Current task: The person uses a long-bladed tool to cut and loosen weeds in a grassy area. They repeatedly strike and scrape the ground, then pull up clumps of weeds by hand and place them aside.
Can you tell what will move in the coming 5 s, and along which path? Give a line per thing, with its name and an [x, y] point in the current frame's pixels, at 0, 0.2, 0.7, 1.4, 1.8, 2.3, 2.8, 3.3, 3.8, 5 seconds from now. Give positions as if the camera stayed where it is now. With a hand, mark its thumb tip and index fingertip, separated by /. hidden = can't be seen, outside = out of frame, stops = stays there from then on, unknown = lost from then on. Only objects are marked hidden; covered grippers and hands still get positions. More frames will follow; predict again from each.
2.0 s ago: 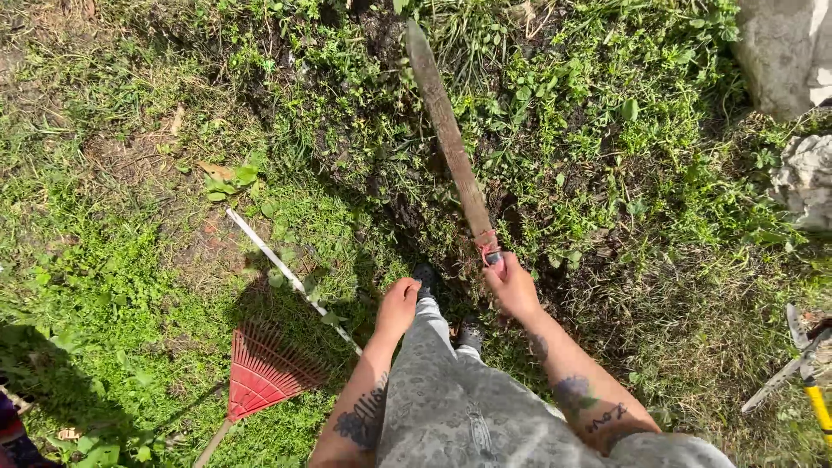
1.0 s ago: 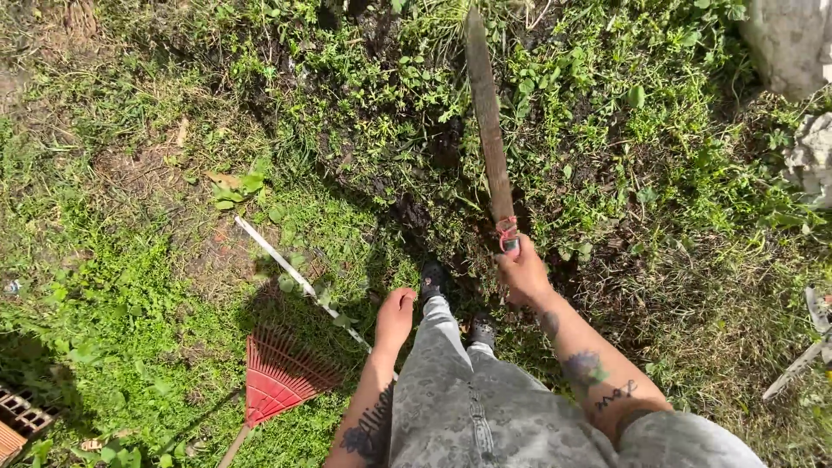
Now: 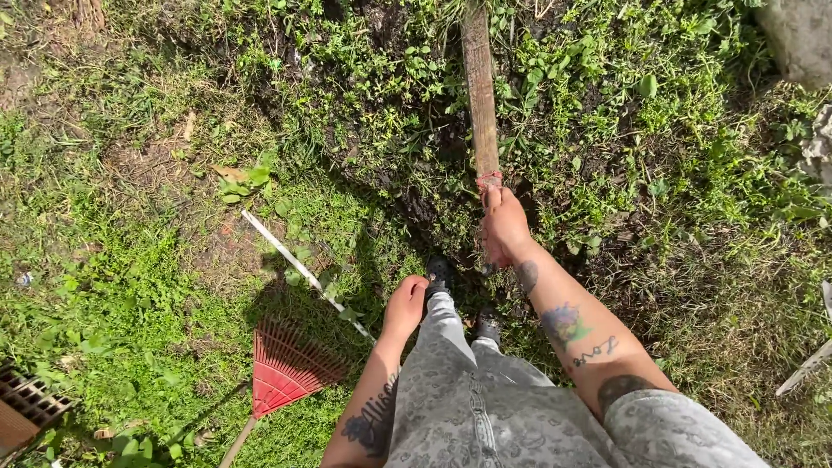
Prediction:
machete with red handle: [484, 133] [522, 108] [504, 173] [501, 270] [494, 294] [494, 244] [543, 213] [818, 300] [476, 17] outside
left hand: [422, 283]/[424, 281] [424, 285]/[427, 283] [419, 286]/[419, 281] [347, 345]/[349, 338] [395, 379]/[396, 367] [335, 303]/[338, 294] [311, 226]/[317, 222] [332, 198]/[336, 198] [272, 165]/[280, 170] [240, 89]/[248, 92]
right hand: [492, 187]/[485, 200] [549, 165]/[560, 176] [527, 227]/[524, 231] [533, 352]/[545, 317] [518, 384]/[535, 359] [482, 307]/[485, 307] [513, 266]/[499, 281] outside/[812, 292] [409, 86]/[400, 103] outside/[415, 2]

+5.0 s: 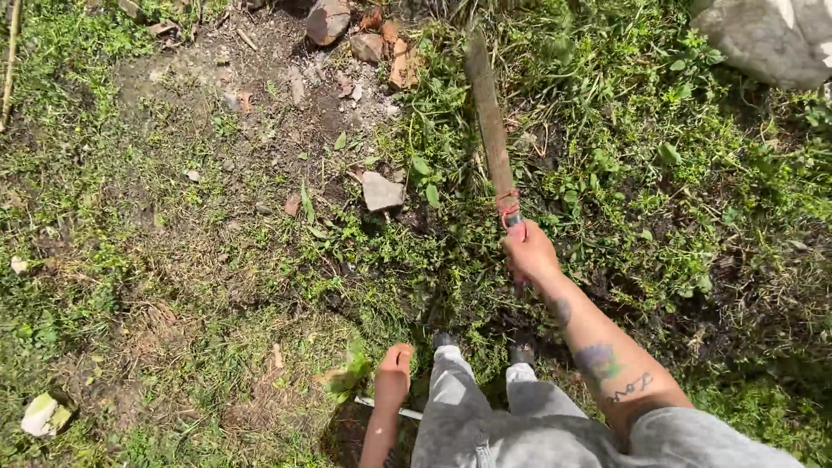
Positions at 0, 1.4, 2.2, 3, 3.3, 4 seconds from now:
machete with red handle: [498, 162] [528, 222] [495, 256] [508, 268] [568, 210] [528, 264]
left hand: [404, 350]/[406, 346] [557, 302]/[553, 313] [525, 306]/[520, 321] [533, 312]/[532, 329] [592, 264]/[566, 247] [556, 309]/[545, 321]
right hand: [505, 236]/[511, 237] [536, 325]/[539, 311] [514, 342]/[522, 321] [523, 352]/[532, 328] [527, 301]/[546, 275] [535, 346]/[549, 323]

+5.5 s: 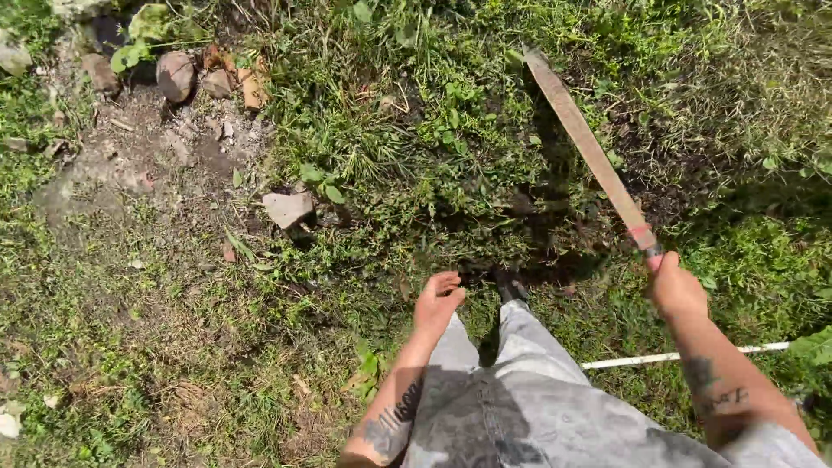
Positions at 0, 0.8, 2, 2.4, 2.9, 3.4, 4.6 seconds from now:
machete with red handle: [607, 178] [397, 104] [720, 224] [695, 241] [719, 290] [699, 309] [484, 135]
left hand: [459, 290]/[451, 272] [501, 281]/[499, 278] [575, 286]/[565, 284] [584, 293]/[575, 293] [567, 299]/[557, 294] [556, 287]/[549, 285] [401, 286]/[400, 283]
right hand: [654, 269]/[668, 271] [542, 158]/[575, 147] [723, 312]/[728, 324] [719, 359]/[730, 370] [733, 379]/[740, 397] [747, 410]/[766, 406] [537, 215]/[554, 224]

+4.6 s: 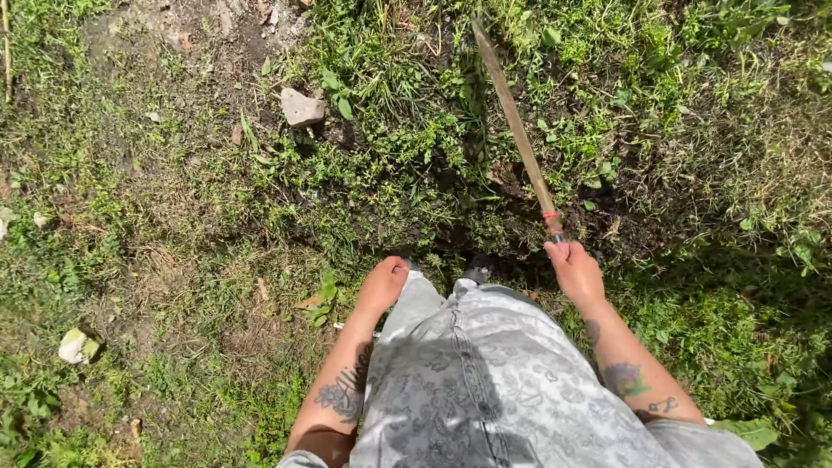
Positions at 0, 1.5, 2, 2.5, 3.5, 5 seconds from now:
machete with red handle: [526, 156] [513, 88] [558, 174] [458, 90] [565, 138] [437, 20]
left hand: [406, 269]/[405, 265] [402, 259]/[400, 257] [395, 253]/[395, 249] [404, 258]/[403, 254] [396, 264]/[396, 262] [313, 244]/[317, 243]
right hand: [549, 245]/[561, 257] [523, 159]/[539, 175] [564, 256]/[578, 269] [492, 189]/[509, 179] [567, 241]/[571, 247] [438, 108]/[441, 127]

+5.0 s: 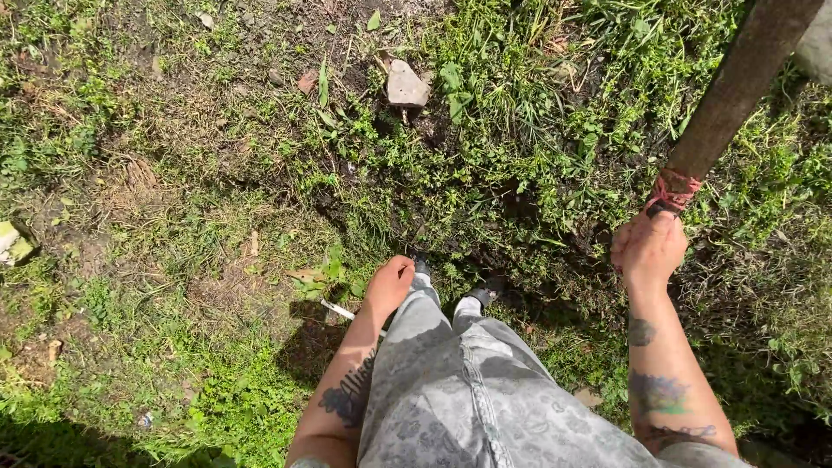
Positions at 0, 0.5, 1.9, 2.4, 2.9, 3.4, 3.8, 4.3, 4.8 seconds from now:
machete with red handle: [722, 114] [563, 175] outside [593, 142] [608, 152] [722, 234] [808, 409] outside outside
left hand: [412, 266]/[411, 262] [400, 276]/[401, 274] [448, 252]/[448, 248] [420, 270]/[417, 267] [493, 272]/[490, 267] [478, 304]/[475, 300] [554, 354]/[547, 347] [631, 445]/[616, 430] [649, 467]/[631, 452]
right hand: [665, 209]/[641, 220] [599, 252]/[617, 270] outside [564, 225]/[563, 246] [621, 298]/[629, 305] [716, 324]/[739, 343] outside outside outside

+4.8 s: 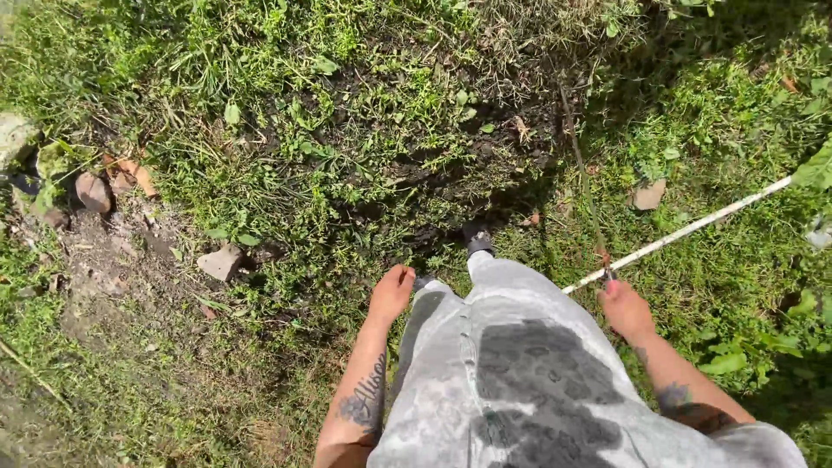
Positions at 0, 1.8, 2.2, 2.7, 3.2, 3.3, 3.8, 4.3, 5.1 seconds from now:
machete with red handle: [586, 195] hidden [154, 158] [19, 10] [106, 121] [118, 129] outside [52, 120] outside
left hand: [412, 271]/[411, 272] [113, 283]/[119, 277] [106, 239]/[108, 234] [97, 200]/[97, 197] [86, 198]/[83, 195] [87, 195]/[82, 192] [92, 190]/[89, 186] [86, 207]/[76, 205] [32, 206]/[22, 208]
right hand: [598, 290]/[612, 293] outside [215, 193]/[240, 196] [134, 113]/[134, 97] [181, 167]/[190, 151] [192, 169]/[200, 155] [22, 33]/[50, 31] [108, 158]/[130, 158] outside

